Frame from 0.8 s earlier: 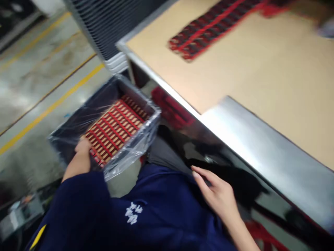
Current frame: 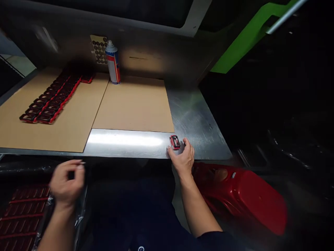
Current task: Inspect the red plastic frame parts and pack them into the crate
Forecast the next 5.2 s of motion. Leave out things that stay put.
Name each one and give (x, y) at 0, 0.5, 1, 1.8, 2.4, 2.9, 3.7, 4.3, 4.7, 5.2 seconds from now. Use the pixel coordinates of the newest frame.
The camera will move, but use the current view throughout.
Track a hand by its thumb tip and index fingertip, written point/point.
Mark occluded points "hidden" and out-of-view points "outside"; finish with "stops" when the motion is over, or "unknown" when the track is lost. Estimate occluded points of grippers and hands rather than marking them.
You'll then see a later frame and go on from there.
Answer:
red and black plastic frame part: (175, 142) (146, 157) (126, 175) (127, 181) (128, 180) (134, 187) (132, 188) (130, 186) (132, 184) (126, 190)
right hand: (170, 146)/(184, 138) (147, 163)/(151, 155) (131, 187)/(132, 169) (132, 185)/(130, 185) (131, 186)/(130, 178) (136, 177)/(129, 179) (130, 172)/(136, 183) (137, 188)/(132, 185) (131, 193)/(132, 190) (135, 188)/(128, 188)

